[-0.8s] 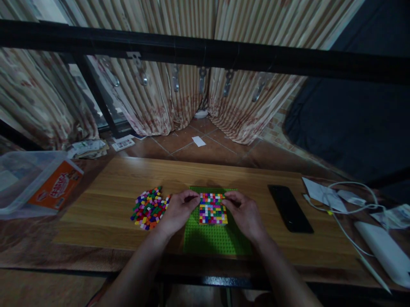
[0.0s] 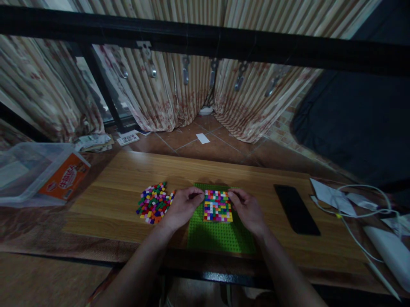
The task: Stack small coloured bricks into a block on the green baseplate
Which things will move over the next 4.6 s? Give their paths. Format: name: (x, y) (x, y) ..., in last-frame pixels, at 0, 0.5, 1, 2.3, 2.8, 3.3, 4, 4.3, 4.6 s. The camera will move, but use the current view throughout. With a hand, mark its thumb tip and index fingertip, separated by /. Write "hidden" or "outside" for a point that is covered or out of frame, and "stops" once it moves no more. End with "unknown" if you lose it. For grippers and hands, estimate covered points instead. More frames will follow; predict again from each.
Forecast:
left hand: (205, 196)/(207, 199) (205, 198)/(206, 198) (204, 199)/(206, 204) (200, 194)/(200, 200) (173, 195)/(177, 195) (177, 189)/(183, 188) (215, 203)/(214, 193) (213, 200)/(211, 189) (211, 198)/(207, 190)
right hand: (228, 193)/(226, 193) (228, 193)/(225, 195) (230, 193)/(227, 192) (230, 194)/(226, 194) (230, 194)/(226, 194) (230, 194)/(225, 194) (216, 202)/(206, 195) (214, 205)/(204, 196) (218, 201)/(212, 199)

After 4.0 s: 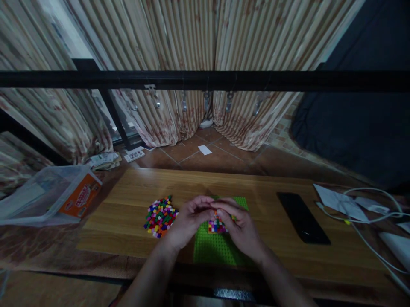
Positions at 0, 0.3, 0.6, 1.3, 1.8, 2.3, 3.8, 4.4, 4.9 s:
left hand: (217, 214)/(217, 204) (215, 211)/(214, 200) (213, 209)/(210, 201) (205, 212)/(211, 213) (207, 212)/(212, 214) (205, 210)/(210, 211) (193, 209)/(199, 208) (200, 212)/(206, 211) (171, 204)/(178, 204)

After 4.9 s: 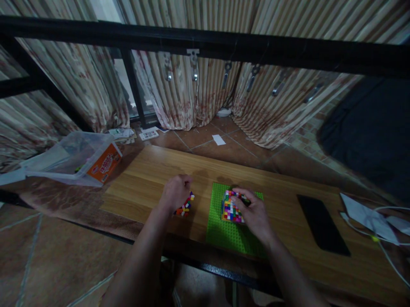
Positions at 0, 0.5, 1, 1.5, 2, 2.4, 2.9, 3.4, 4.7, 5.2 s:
left hand: (188, 184)/(193, 186) (189, 197)/(194, 195) (215, 194)/(216, 195) (238, 205)/(230, 206) (226, 195)/(223, 201) (226, 198)/(225, 202) (226, 199)/(226, 203) (225, 199)/(226, 204) (223, 196)/(225, 202) (232, 193)/(232, 195)
right hand: (233, 197)/(231, 192) (231, 197)/(231, 192) (243, 196)/(239, 190) (232, 208)/(228, 204) (247, 200)/(237, 195) (242, 203)/(234, 198) (238, 202)/(232, 201) (236, 202)/(231, 203) (234, 195)/(234, 192) (243, 194)/(237, 188)

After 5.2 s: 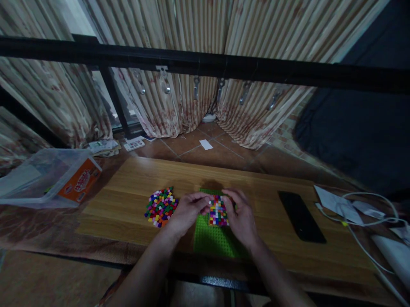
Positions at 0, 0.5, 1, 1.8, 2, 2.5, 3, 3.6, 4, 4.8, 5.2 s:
small pale pink brick: (211, 202) (218, 208) (228, 205) hidden hidden hidden hidden hidden hidden hidden hidden
left hand: (214, 199)/(216, 201) (220, 206)/(220, 204) (210, 201)/(212, 199) (211, 205)/(214, 204) (205, 202)/(209, 202) (172, 195)/(176, 197) (157, 196)/(160, 195) (180, 199)/(179, 195) (179, 201)/(184, 199) (217, 203)/(217, 202) (225, 205)/(221, 203)
right hand: (226, 199)/(221, 193) (217, 210)/(213, 207) (231, 207)/(226, 206) (230, 203)/(228, 198) (226, 203)/(226, 197) (223, 203)/(224, 198) (223, 204)/(224, 200) (223, 204)/(225, 199) (223, 203)/(224, 200) (221, 207)/(215, 200) (221, 211)/(217, 204)

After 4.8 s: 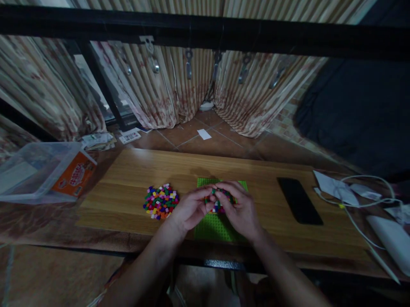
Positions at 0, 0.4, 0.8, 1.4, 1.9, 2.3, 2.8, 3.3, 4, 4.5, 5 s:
small green brick: (213, 191) (220, 193) (233, 186) (224, 190) hidden hidden hidden hidden hidden hidden hidden
small orange brick: hidden hidden hidden hidden hidden hidden hidden hidden (203, 189) (216, 193) (223, 189)
left hand: (215, 191)/(215, 190) (223, 192)/(219, 191) (211, 186)/(209, 186) (205, 190)/(206, 186) (206, 194)/(208, 188) (206, 193)/(208, 188) (207, 193)/(208, 188) (204, 188)/(205, 184) (200, 176)/(211, 180) (217, 185)/(220, 185) (226, 192)/(223, 196)
right hand: (219, 194)/(213, 188) (219, 198)/(215, 192) (235, 189)/(229, 186) (231, 195)/(221, 191) (226, 197)/(220, 194) (225, 196)/(221, 196) (225, 194)/(225, 190) (224, 189)/(224, 186) (219, 197)/(215, 192) (222, 195)/(214, 192) (224, 193)/(221, 193)

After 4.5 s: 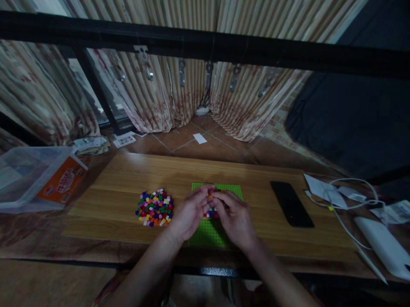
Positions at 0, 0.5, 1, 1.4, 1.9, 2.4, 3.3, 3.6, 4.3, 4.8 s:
small orange brick: (210, 198) (216, 194) (224, 195) hidden hidden hidden hidden hidden hidden hidden
left hand: (210, 190)/(213, 189) (220, 197)/(217, 201) (208, 190)/(203, 191) (208, 191)/(205, 195) (206, 192)/(205, 195) (207, 193)/(206, 196) (209, 193)/(207, 197) (209, 193)/(207, 197) (209, 193)/(208, 197) (195, 180)/(210, 187)
right hand: (215, 200)/(208, 197) (218, 198)/(215, 198) (227, 199)/(222, 199) (222, 200)/(217, 198) (224, 195)/(225, 191) (219, 193)/(221, 190) (233, 197)/(230, 196) (227, 199)/(225, 201) (222, 198)/(225, 194) (224, 194)/(221, 192)

